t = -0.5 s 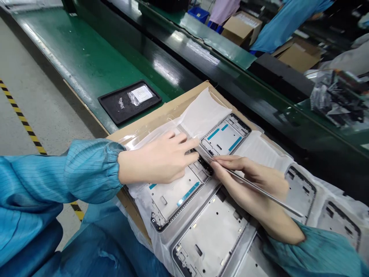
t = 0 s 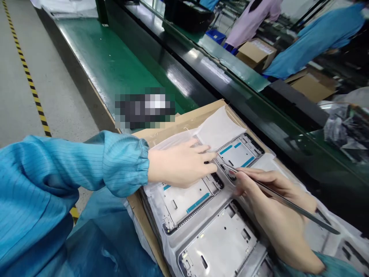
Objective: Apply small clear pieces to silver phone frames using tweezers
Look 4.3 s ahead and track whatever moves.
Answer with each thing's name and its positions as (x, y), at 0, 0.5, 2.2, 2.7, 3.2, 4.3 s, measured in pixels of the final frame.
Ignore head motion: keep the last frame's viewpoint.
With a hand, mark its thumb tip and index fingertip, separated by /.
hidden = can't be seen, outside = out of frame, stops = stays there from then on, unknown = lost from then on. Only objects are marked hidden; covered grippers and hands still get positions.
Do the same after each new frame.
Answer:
metal tweezers: (277, 197) (278, 197) hidden hidden hidden (311, 201)
small clear piece: hidden hidden (220, 221) (230, 224) (222, 221) (249, 165)
left hand: (202, 171)/(202, 172) (140, 101)/(145, 102) (234, 226)/(216, 213) (234, 227)/(236, 226) (226, 231)/(228, 225) (248, 274)/(237, 239)
right hand: (238, 173)/(239, 178) (249, 178)/(242, 177) unknown

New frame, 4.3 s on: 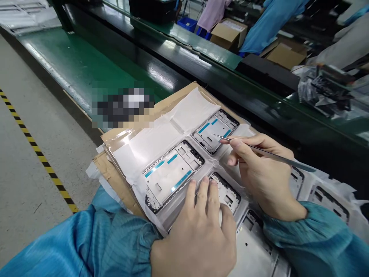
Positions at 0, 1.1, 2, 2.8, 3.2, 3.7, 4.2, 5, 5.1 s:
metal tweezers: (264, 153) (261, 156) (261, 156) (263, 151) (266, 150) (284, 147) (308, 225) (289, 220) (288, 220)
silver phone frame: (222, 202) (222, 202) (222, 204) (256, 228) (209, 219) (211, 224) (205, 224) stops
left hand: (231, 231)/(221, 205) (231, 225)/(224, 199) (230, 225)/(227, 197) (224, 229)/(231, 173) (211, 205)/(215, 168) (206, 197)/(216, 180) (216, 188)/(221, 175) (214, 191)/(218, 180) (214, 190)/(218, 179)
right hand: (230, 141)/(236, 146) (226, 144)/(231, 149) (224, 144)/(228, 149) (233, 139)/(237, 149) (235, 139)/(239, 146) (246, 136)/(250, 144) (255, 194)/(259, 206) (243, 190)/(245, 196) (243, 190)/(245, 196)

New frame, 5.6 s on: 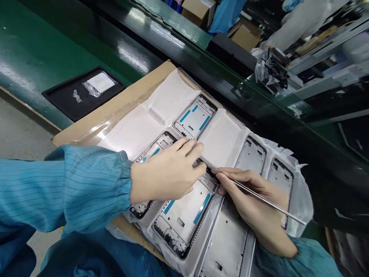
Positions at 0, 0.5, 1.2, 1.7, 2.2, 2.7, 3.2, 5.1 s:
metal tweezers: (255, 194) (325, 212) (215, 195) (274, 158) (259, 128) (240, 134) (224, 102) hidden
silver phone frame: (252, 158) (252, 158) (252, 158) (248, 166) (230, 145) (212, 139) (215, 138) (215, 138)
left hand: (196, 180)/(198, 164) (194, 175)/(199, 151) (194, 188)/(196, 161) (192, 190)/(195, 162) (191, 188)/(195, 161) (191, 189)/(193, 164) (73, 63)/(81, 70) unknown
right hand: (220, 173)/(223, 178) (285, 183)/(276, 194) (215, 189)/(195, 167) (256, 154)/(263, 161) (253, 133)/(246, 148) (229, 139)/(234, 151) (225, 102)/(223, 98) unknown

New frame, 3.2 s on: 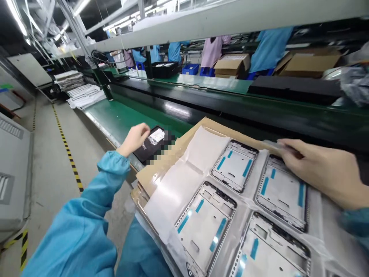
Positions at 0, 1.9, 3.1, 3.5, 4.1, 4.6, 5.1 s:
metal tweezers: (281, 148) hidden hidden hidden (253, 235) (251, 217) outside
small clear piece: hidden hidden (169, 226) (174, 227) (190, 214) (198, 208) hidden
left hand: (151, 133)/(153, 135) (136, 148)/(136, 149) (174, 231)/(156, 194) (180, 232)/(158, 198) (194, 226)/(174, 193) (203, 214)/(200, 210) (252, 157)/(260, 148)

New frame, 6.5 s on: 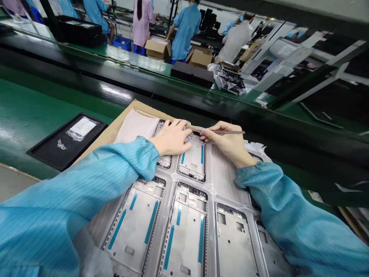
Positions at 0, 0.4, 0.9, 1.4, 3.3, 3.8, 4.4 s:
metal tweezers: (221, 132) (227, 127) (252, 156) (265, 149) (204, 123) (205, 121) (204, 119)
silver phone frame: hidden hidden (263, 188) (260, 182) (227, 168) stops
left hand: (188, 142)/(190, 134) (190, 140)/(189, 134) (189, 139)/(189, 134) (188, 139)/(188, 133) (69, 151)/(71, 152) (68, 146)/(67, 151) (64, 145)/(62, 146)
right hand: (199, 131)/(206, 134) (211, 121)/(217, 127) (246, 155)/(252, 154) (251, 150)/(269, 161) (198, 124)/(198, 129) (202, 123)/(201, 128) (200, 122)/(202, 127)

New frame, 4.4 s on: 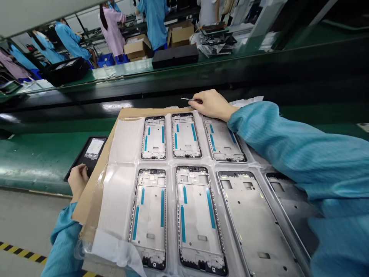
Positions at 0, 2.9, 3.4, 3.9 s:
metal tweezers: (193, 100) hidden hidden (201, 191)
small clear piece: hidden (109, 175) (113, 181) (123, 177)
left hand: (87, 167)/(85, 169) (99, 183)/(123, 170) (106, 193)/(120, 176) (121, 184)/(122, 176)

